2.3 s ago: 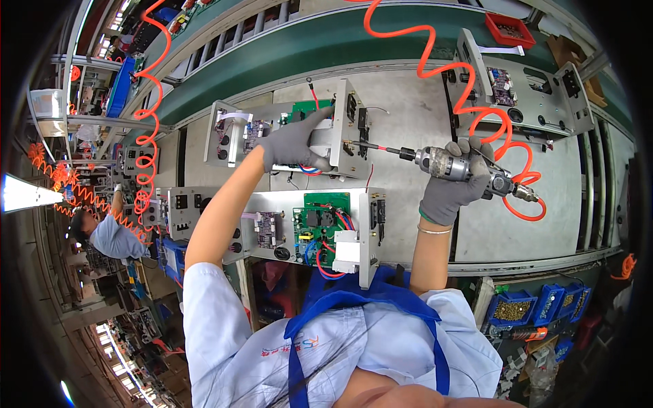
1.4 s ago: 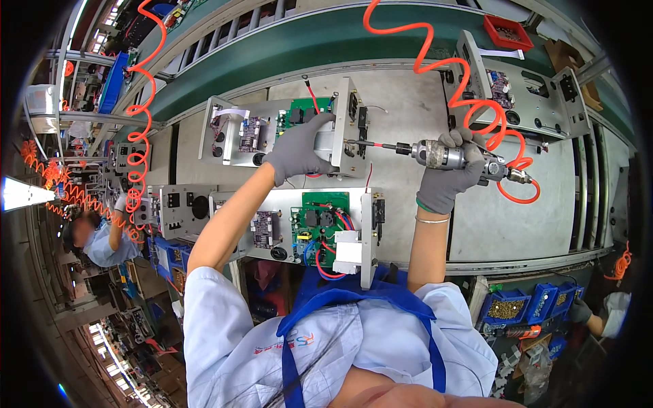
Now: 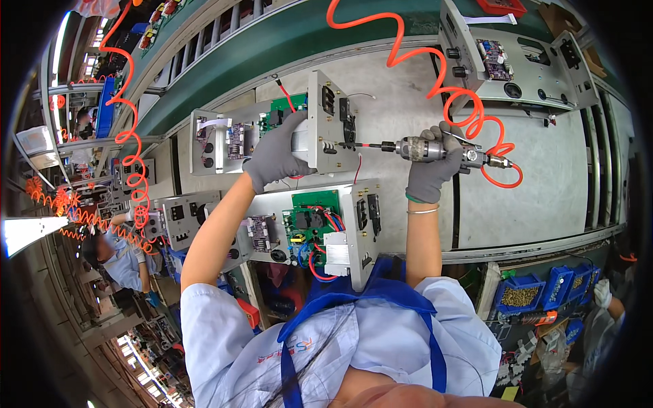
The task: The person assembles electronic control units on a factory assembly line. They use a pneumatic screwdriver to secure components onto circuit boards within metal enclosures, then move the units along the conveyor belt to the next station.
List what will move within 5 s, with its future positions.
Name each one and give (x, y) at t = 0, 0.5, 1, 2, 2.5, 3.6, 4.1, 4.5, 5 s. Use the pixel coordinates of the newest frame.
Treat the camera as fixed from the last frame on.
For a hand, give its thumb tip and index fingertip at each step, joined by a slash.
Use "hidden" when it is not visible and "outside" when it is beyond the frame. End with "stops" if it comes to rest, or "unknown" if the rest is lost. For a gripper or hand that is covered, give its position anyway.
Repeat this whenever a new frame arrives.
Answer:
silver pneumatic screwdriver with long red-banded bit: (439, 152) (437, 147) (435, 146) (441, 309) (456, 302) (473, 283) (493, 258) (472, 253) (464, 241)
left hand: (312, 170)/(307, 116) (314, 170)/(308, 115) (314, 171)/(305, 114) (306, 230)/(325, 232) (313, 242)/(333, 239) (327, 234)/(339, 234) (327, 257)/(322, 224) (341, 270)/(331, 213) (347, 269)/(333, 219)
right hand: (449, 139)/(452, 125) (445, 133)/(444, 122) (445, 132)/(440, 119) (459, 327)/(489, 292) (479, 315)/(513, 288) (496, 293)/(523, 262) (518, 265)/(531, 240) (485, 247)/(493, 229) (477, 233)/(480, 215)

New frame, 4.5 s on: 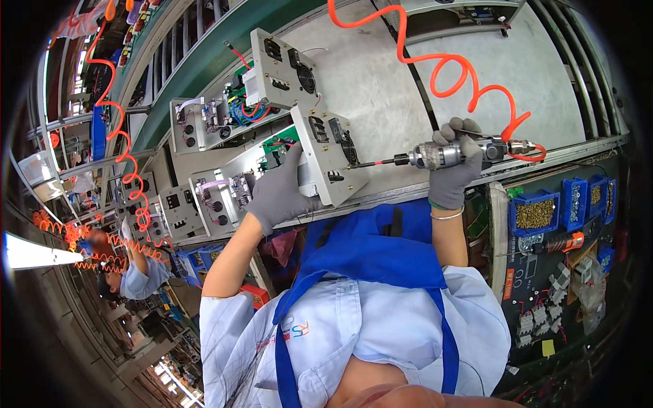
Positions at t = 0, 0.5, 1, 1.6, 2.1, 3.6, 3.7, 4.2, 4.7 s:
silver pneumatic screwdriver with long red-banded bit: (455, 153) (444, 147) (441, 142) (399, 183) (401, 197) (443, 154) (445, 153) (445, 146) (441, 147)
left hand: (321, 204)/(299, 148) (327, 202)/(301, 151) (318, 205)/(296, 160) (284, 177)/(305, 177) (287, 176)/(308, 180) (317, 175)/(311, 150) (317, 177)/(309, 150) (328, 204)/(300, 151) (323, 204)/(300, 152)
right hand: (467, 142)/(468, 121) (455, 133)/(454, 116) (456, 127)/(455, 109) (459, 164)/(463, 112) (453, 168)/(452, 115) (465, 134)/(465, 109) (465, 132)/(463, 107) (460, 129)/(460, 108) (454, 133)/(453, 112)

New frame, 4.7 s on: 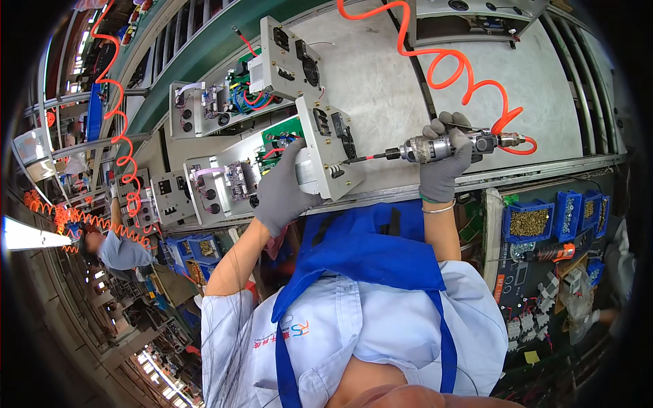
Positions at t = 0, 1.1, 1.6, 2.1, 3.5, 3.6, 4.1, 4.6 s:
silver pneumatic screwdriver with long red-banded bit: (445, 147) (375, 107) (335, 116) (324, 119) stops
open metal enclosure with small circuit board and ribbon cable: (469, 8) (469, 8) (469, 8) (469, 8) (425, 52) (423, 70) (425, 80) (425, 80)
open metal enclosure with green circuit board and wiring: (270, 168) (267, 168) (245, 175) (243, 169) (240, 186) stops
left hand: (320, 197)/(299, 143) (332, 192)/(311, 148) (289, 206)/(269, 160) (256, 201)/(229, 157) (365, 106)/(353, 98) (365, 118)/(352, 106) (372, 159)/(349, 139) (374, 195)/(360, 188)
right hand: (456, 135)/(457, 114) (382, 121)/(392, 104) (335, 126)/(344, 112) (430, 100)/(445, 80) (520, 59)/(519, 49) (526, 89)/(523, 73) unknown

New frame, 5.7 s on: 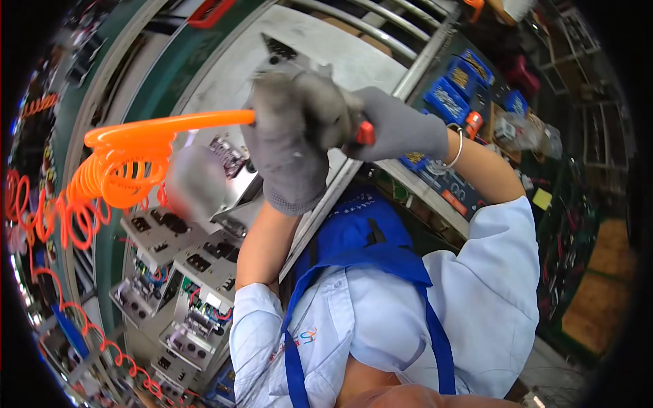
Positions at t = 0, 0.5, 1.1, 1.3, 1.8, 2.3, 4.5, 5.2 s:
pneumatic screwdriver with green collar and red switch: (326, 114) (450, 195) (487, 204) (490, 196) (476, 165) (419, 89) (225, 65) (215, 80)
left hand: (268, 82)/(327, 91) (438, 182)/(438, 166) (419, 176)/(419, 173) (434, 168)/(431, 166) (445, 158)/(448, 157) (377, 130)/(384, 132) (263, 143)/(268, 132) (264, 149)/(268, 140)
right hand: (348, 146)/(331, 118) (423, 202)/(429, 177) (464, 205)/(466, 189) (465, 201)/(468, 181) (445, 180)/(445, 156) (399, 136)/(375, 116) (226, 81)/(213, 69) (215, 98)/(206, 90)

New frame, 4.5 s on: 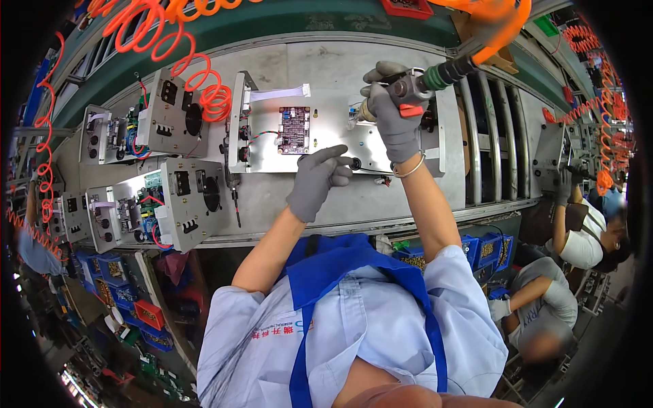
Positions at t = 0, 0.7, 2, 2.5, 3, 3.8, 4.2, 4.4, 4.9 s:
pneumatic screwdriver with green collar and red switch: (403, 92) (381, 87) (464, 124) (447, 106) (444, 101) (472, 111) (462, 90) (449, 79) (447, 81)
left hand: (334, 157)/(345, 149) (331, 163)/(338, 155) (388, 141)/(387, 130) (381, 142)/(382, 132) (365, 129)/(372, 127) (369, 115)/(378, 118) (392, 108)/(390, 100) (394, 112)/(390, 98) (391, 113)/(390, 98)
right hand: (376, 89)/(380, 67) (353, 88)/(355, 73) (444, 109)/(454, 91) (428, 94)/(440, 82) (424, 90)/(432, 81) (456, 91)/(472, 73) (450, 72)/(461, 61) (436, 64)/(447, 57) (432, 66)/(445, 58)

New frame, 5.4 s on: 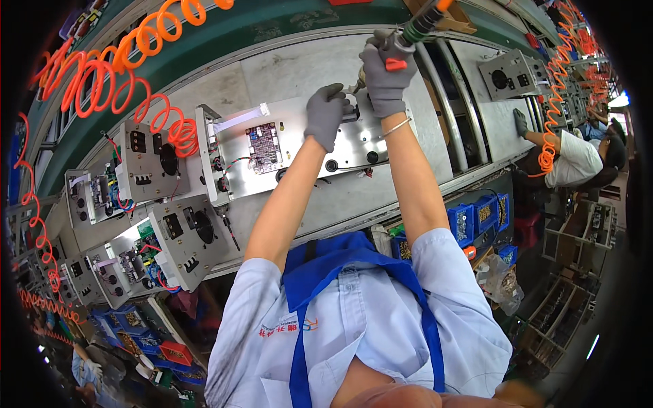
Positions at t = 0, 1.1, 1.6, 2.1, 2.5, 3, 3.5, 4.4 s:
pneumatic screwdriver with green collar and red switch: (389, 56) (404, 66) (411, 76) (384, 71) (339, 51) (342, 43) (321, 52) (271, 84)
left hand: (340, 99)/(341, 87) (304, 109)/(313, 111) (305, 107)/(313, 108) (307, 114)/(316, 112) (301, 117)/(310, 107) (306, 121)/(317, 110) (323, 143)/(334, 140) (234, 104)/(268, 133)
right hand: (371, 46)/(377, 35) (375, 57)/(384, 35) (386, 64)/(386, 44) (360, 63)/(366, 43) (316, 50)/(319, 35) (318, 45)/(322, 30) (296, 60)/(299, 43) (268, 70)/(241, 50)

